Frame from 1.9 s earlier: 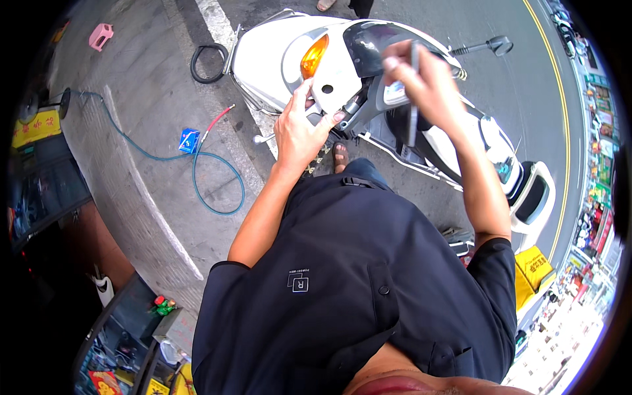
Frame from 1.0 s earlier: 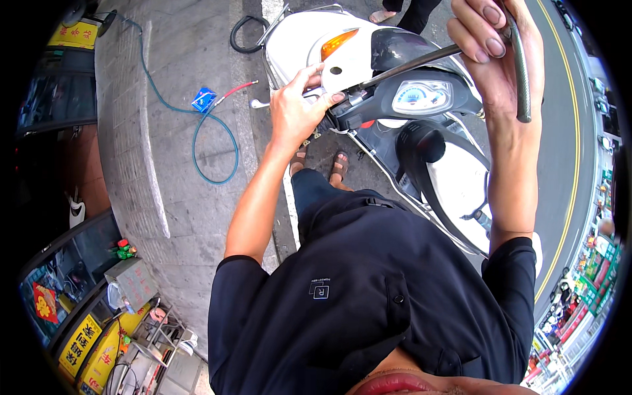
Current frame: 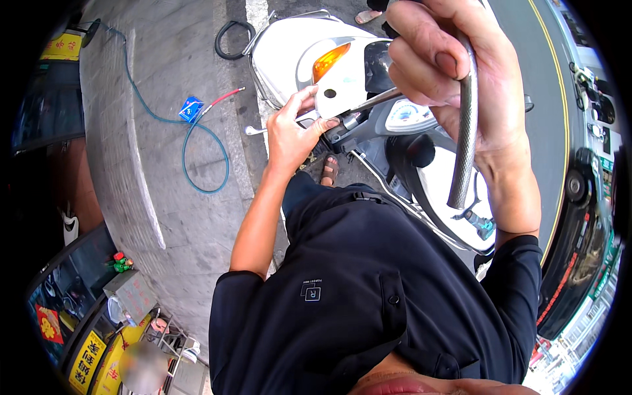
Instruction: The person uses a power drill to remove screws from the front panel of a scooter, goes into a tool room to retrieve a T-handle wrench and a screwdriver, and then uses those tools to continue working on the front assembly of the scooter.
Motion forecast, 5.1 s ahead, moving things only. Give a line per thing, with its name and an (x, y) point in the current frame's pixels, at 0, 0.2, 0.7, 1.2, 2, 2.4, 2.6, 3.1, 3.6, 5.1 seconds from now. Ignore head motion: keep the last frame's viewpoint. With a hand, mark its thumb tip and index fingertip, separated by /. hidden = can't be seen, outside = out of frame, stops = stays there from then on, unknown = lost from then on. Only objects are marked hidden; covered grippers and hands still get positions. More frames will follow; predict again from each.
metal T-handle wrench: (410, 89) (380, 74) (405, 163) (396, 88) (438, 73) (432, 79) (422, 88) (435, 87) (445, 100) (403, 111)
right hand: outside (367, 54)/(331, 81) (363, 102)/(344, 62) (485, 8)/(436, 40) (522, 103)/(498, 78) (433, 72)/(402, 55) (454, 105)/(444, 55) (419, 43)/(405, 56) (487, 42)/(501, 33) (440, 103)/(454, 94)

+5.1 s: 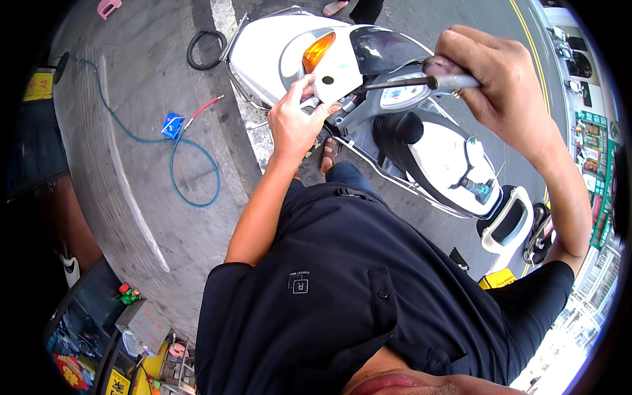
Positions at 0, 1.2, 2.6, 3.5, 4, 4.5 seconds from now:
metal T-handle wrench: (410, 82) (443, 149) hidden hidden hidden hidden
left hand: (337, 106)/(310, 78) (315, 121)/(291, 92) (167, 242)/(167, 238) (84, 257)/(87, 255) (85, 241)/(87, 241) (72, 244)/(74, 242)
right hand: (441, 71)/(452, 63) (436, 175)/(430, 174) (237, 158)/(243, 162) (92, 175)/(95, 176) (69, 176)/(70, 177) (50, 194)/(51, 193)

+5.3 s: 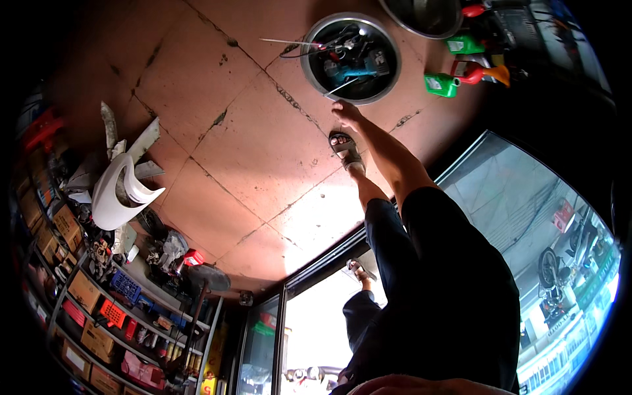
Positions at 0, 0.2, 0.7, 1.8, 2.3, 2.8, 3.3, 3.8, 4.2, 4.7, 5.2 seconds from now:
green-handled screwdriver: (338, 89) (341, 90) (346, 109) (411, 347) (423, 366) (357, 360) (367, 356) (385, 367) (387, 375) (408, 388) (420, 390)
left hand: (325, 327)/(323, 323) (319, 326)/(316, 324) (301, 310)/(296, 306) (431, 344)/(425, 344) (436, 359)/(430, 357) (445, 355)/(440, 354) (434, 366)/(433, 361) (441, 353)/(440, 349) (433, 377)/(433, 373) (439, 369)/(438, 367) (446, 380)/(448, 377)
right hand: (330, 111)/(330, 106) (323, 98)/(325, 96) (345, 112)/(341, 114) (393, 356)/(391, 346) (414, 375)/(414, 368) (357, 355)/(356, 353) (365, 356)/(362, 353) (389, 365)/(387, 362) (388, 373)/(388, 373) (408, 386)/(408, 385) (418, 390)/(418, 388)

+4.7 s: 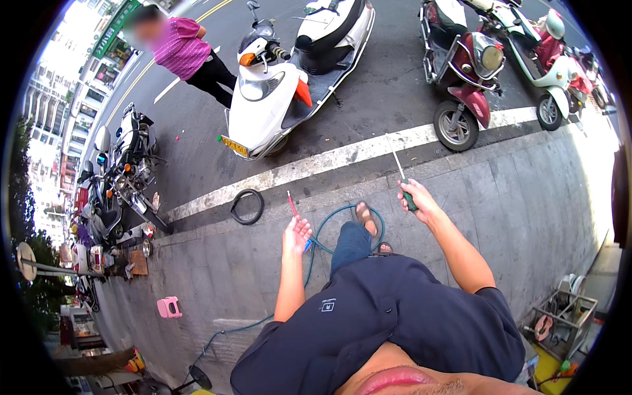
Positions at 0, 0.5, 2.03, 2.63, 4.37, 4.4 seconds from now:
green-handled screwdriver: (404, 182) (366, 75) (253, 26) (249, 26) (256, 17) (257, 15)
left hand: (291, 217)/(297, 215) (267, 81)/(265, 83) (272, 62)/(265, 68) (268, 57)/(262, 67) (270, 58)/(256, 62) (270, 57)/(256, 62)
right hand: (402, 185)/(400, 186) (373, 80)/(372, 81) (251, 19)/(248, 23) (244, 20)/(243, 22) (262, 4)/(259, 13) (264, 3)/(260, 13)

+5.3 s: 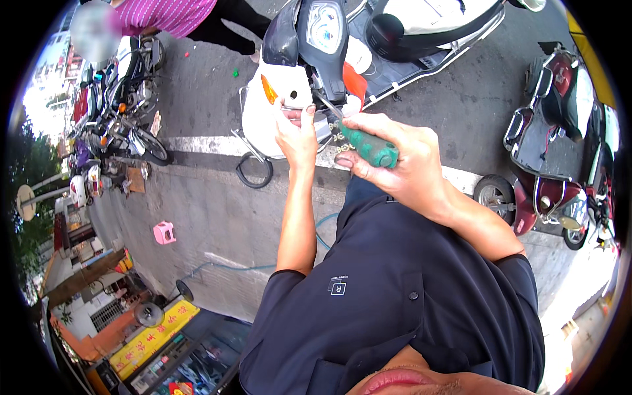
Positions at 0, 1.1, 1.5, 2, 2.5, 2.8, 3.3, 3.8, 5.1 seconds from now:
green-handled screwdriver: (348, 126) (323, 158) (313, 149) (318, 155) (320, 159) (321, 158) (326, 161) (324, 161) (314, 162)
left hand: (314, 106)/(283, 98) (306, 101)/(304, 78) (308, 99)/(307, 77) (306, 97)/(304, 74) (304, 97)/(308, 71) (306, 98)/(309, 72) stops
right hand: (342, 161)/(349, 119) (293, 203)/(318, 175) (288, 190)/(305, 175) (302, 193)/(312, 178) (306, 193)/(312, 175) (307, 194)/(314, 176) (313, 195)/(313, 185) (312, 196)/(313, 190) (293, 199)/(300, 191)

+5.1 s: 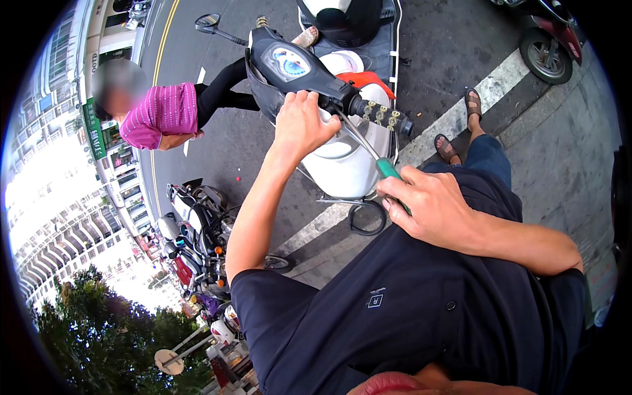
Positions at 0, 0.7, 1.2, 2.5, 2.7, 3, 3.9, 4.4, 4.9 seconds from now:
green-handled screwdriver: (376, 157) (376, 164) (375, 163) (377, 157) (379, 164) (376, 167) (379, 165) (423, 132) (395, 29)
left hand: (332, 118)/(313, 100) (331, 117)/(315, 97) (331, 120)/(317, 99) (330, 119)/(312, 101) (330, 120)/(313, 102) (331, 119)/(315, 103) (331, 119)/(316, 96) (336, 117)/(320, 93) (335, 122)/(301, 106)
right hand: (388, 204)/(388, 191) (384, 212)/(384, 197) (385, 216)/(388, 201) (387, 206)/(385, 180) (386, 196)/(377, 187) (376, 192)/(378, 197) (381, 191)/(382, 193) (453, 165)/(449, 154) (457, 12)/(418, 3)

